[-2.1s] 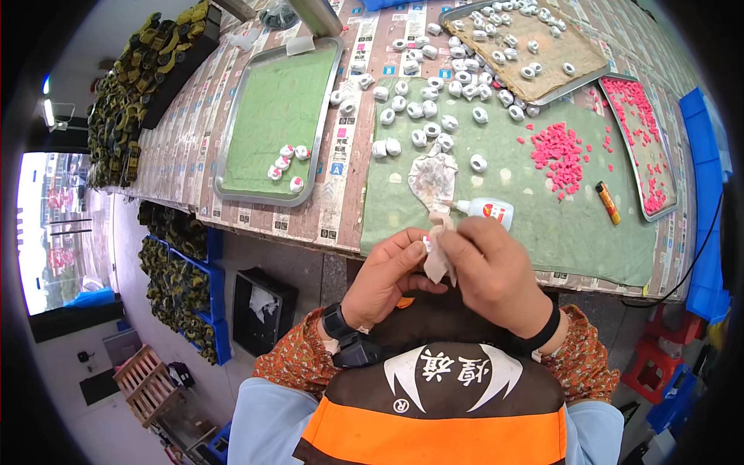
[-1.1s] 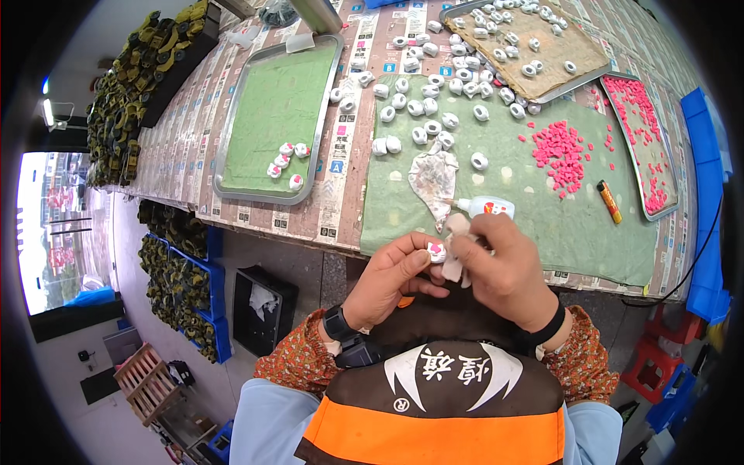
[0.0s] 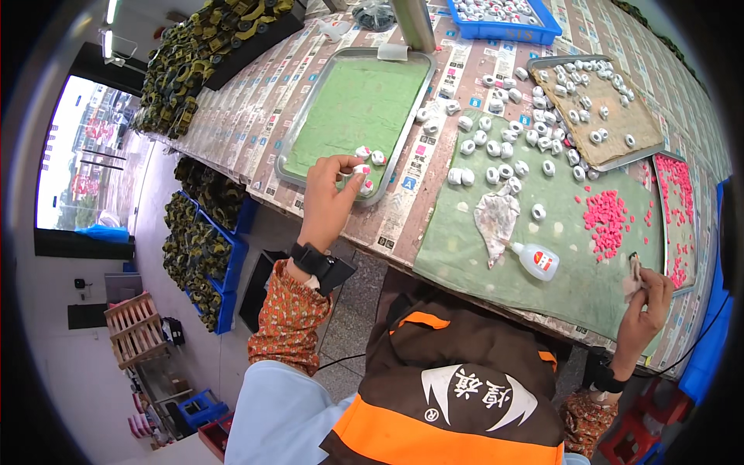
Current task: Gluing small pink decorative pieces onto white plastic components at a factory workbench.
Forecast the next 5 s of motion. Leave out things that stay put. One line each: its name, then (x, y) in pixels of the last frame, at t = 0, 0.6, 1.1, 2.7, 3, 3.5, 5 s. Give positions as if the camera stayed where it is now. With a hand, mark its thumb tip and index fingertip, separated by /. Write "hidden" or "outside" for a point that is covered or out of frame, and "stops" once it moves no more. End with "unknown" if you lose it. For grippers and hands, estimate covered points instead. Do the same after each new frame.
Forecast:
small beige wiping cloth: (632, 282) (662, 284) hidden (659, 279) stops
glue bottle: (537, 260) (537, 260) (537, 260) (536, 328) (530, 329) (573, 305) (533, 316)
white plastic component: (455, 176) (455, 176) (450, 177) (482, 282) (484, 287) (489, 269) (475, 279)
left hand: (358, 175)/(356, 162) (405, 178)/(408, 165) (447, 187)/(452, 166) (481, 294)/(489, 272) (482, 299)/(491, 277) (483, 281)/(493, 260) (473, 291)/(482, 269)
right hand: (646, 288)/(645, 271) (670, 299)/(676, 279) (635, 280)/(638, 267) (516, 334)/(535, 311) (514, 331)/(529, 307) (558, 309)/(577, 285) (515, 324)/(531, 299)

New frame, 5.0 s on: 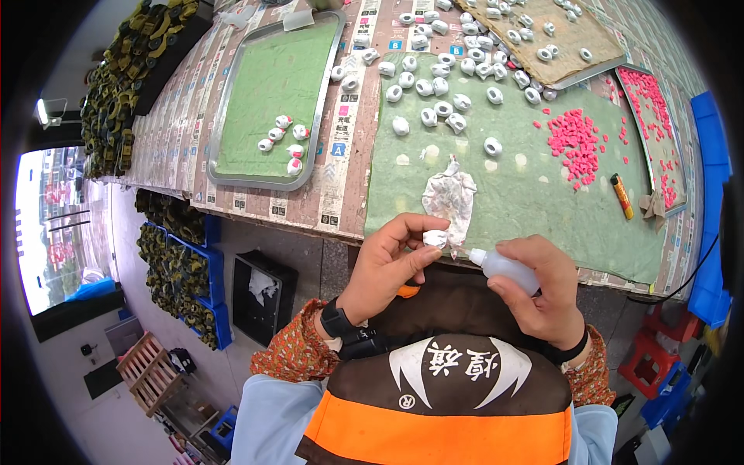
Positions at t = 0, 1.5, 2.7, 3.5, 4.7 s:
glue bottle: (509, 271) (506, 215) stops
white plastic component: (435, 238) (443, 224) (436, 228) (438, 228) (457, 245)
left hand: (436, 252)/(442, 224) (438, 238)/(445, 208) (432, 239)/(442, 214) (433, 239)/(445, 213) (455, 260)/(456, 231)
right hand: (492, 281)/(503, 251) (552, 122)/(552, 119) (535, 147)/(538, 137) (535, 157)/(536, 150) (474, 250)/(480, 239)

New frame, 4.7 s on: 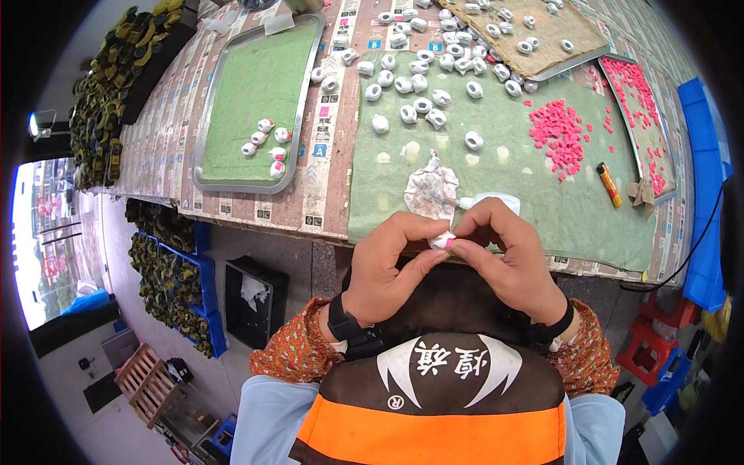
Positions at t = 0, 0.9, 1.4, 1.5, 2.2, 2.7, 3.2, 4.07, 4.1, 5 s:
glue bottle: (494, 203) (494, 203) (494, 203) (494, 203) (505, 209) (516, 276) (510, 281) (497, 221) (496, 220) (495, 215)
white plastic component: (441, 241) (413, 219) (263, 167) stops
white plastic component: (380, 124) (380, 124) (380, 124) (380, 124) (392, 149) (432, 223) (437, 234) (420, 230) stops
small pink decorative piece: (450, 243) (419, 220) (265, 167) (264, 168) (260, 173) stops
left hand: (440, 256)/(439, 227) (416, 231)/(414, 204) (265, 172)/(255, 155) (273, 163)/(265, 144) (397, 159)/(397, 137) (432, 235)/(440, 207) (437, 246)/(444, 218) (416, 237)/(429, 215) (414, 236)/(428, 214) (421, 237)/(427, 214)
right hand: (457, 245)/(464, 233) (466, 236)/(469, 218) (516, 218)/(516, 207) (515, 220)/(519, 202) (510, 221)/(500, 181) (493, 281)/(509, 250) (489, 285)/(504, 256) (490, 226)/(493, 203) (489, 226)/(491, 201) (541, 152)/(543, 148)

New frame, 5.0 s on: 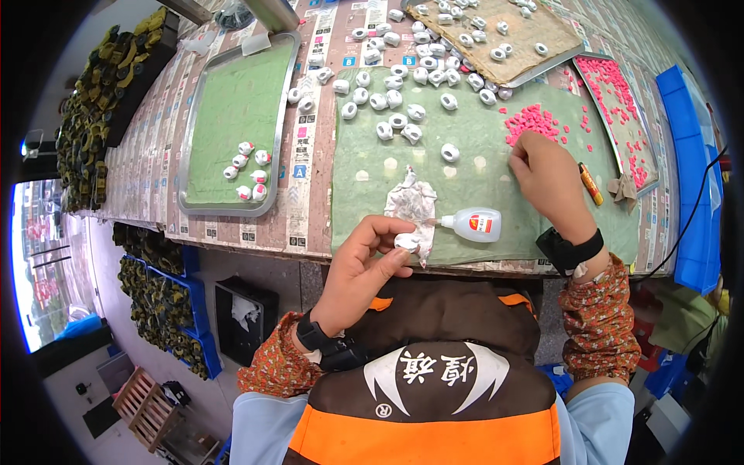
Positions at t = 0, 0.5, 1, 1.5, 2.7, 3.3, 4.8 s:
white plastic component: (407, 242) (408, 244) (407, 245) (411, 244) (408, 241) (409, 240) (427, 260)
left hand: (403, 251)/(408, 228) (404, 252)/(410, 230) (403, 254)/(409, 232) (405, 252)/(415, 229) (401, 247)/(411, 225) (405, 247)/(410, 224) (426, 269)/(431, 244)
right hand: (519, 158)/(521, 154) (525, 160)/(519, 152) (531, 154)/(526, 146) (524, 168)/(518, 155) (519, 173)/(516, 165) (515, 182)/(518, 171) (444, 263)/(451, 254)

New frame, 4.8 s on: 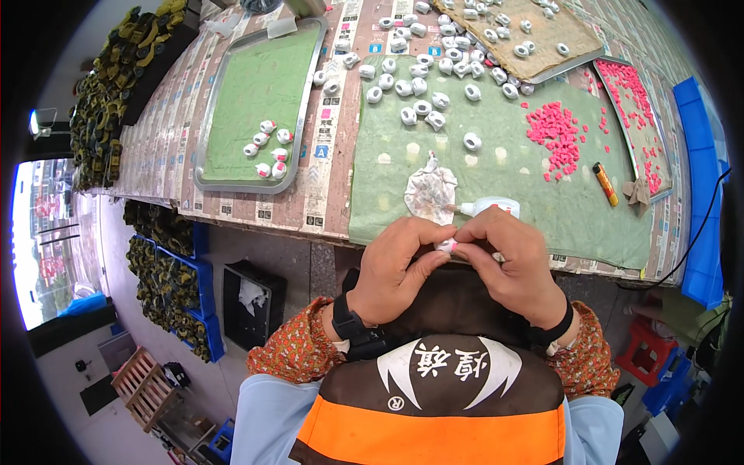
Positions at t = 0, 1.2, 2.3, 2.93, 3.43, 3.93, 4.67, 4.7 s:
glue bottle: (494, 207) (494, 207) (482, 213) (522, 255) (505, 275) (521, 265) (492, 205) (492, 205)
white plastic component: (445, 245) (419, 230) (264, 149) stops
white plastic component: (408, 116) (408, 116) (407, 116) (420, 217) (433, 235) (430, 241) (414, 231) (416, 231)
small pink decorative piece: (453, 244) (427, 232) hidden hidden hidden hidden hidden hidden
left hand: (443, 255)/(449, 230) (411, 242)/(414, 217) (416, 123)/(399, 111) (425, 230)/(423, 202) (434, 250)/(435, 223) (429, 253)/(436, 228) (412, 241)/(423, 213) (413, 241)/(424, 213)
right hand: (462, 250)/(469, 241) (443, 242)/(446, 231) (502, 229)/(482, 192) (499, 268)/(517, 230) (481, 281)/(493, 255) (495, 270)/(510, 238) (554, 183)/(556, 175) (564, 178)/(566, 171)

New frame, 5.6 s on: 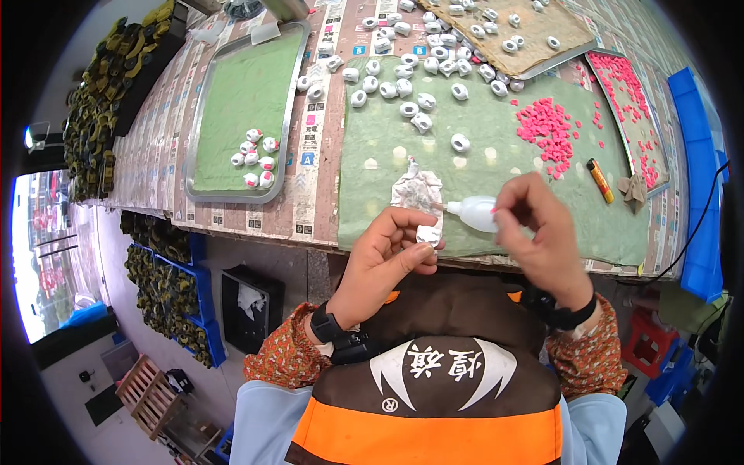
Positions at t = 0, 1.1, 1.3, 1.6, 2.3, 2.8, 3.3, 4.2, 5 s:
white plastic component: (428, 235) (442, 249) (440, 245) (437, 238) (441, 245) (440, 245) (436, 243) (255, 167) (252, 163)
white plastic component: (358, 99) (358, 99) (358, 99) (358, 99) (358, 99) (358, 99) (358, 99) (358, 99) (371, 109)
small pink decorative piece: (494, 212) (453, 242) (459, 236) (451, 242) (450, 245) (448, 249) (443, 245) (261, 166) hidden
left hand: (427, 247)/(432, 221) (441, 263)/(445, 235) (439, 258)/(443, 229) (435, 253)/(437, 224) (439, 258)/(441, 231) (435, 256)/(440, 231) (433, 255)/(436, 234) (258, 174)/(251, 160) (373, 121)/(359, 108)
right hand: (498, 219)/(502, 207) (461, 250)/(467, 240) (466, 242)/(471, 233) (462, 253)/(465, 244) (460, 252)/(462, 239) (457, 252)/(455, 241) (449, 244)/(452, 242) (510, 226)/(507, 222) (493, 231)/(480, 189)

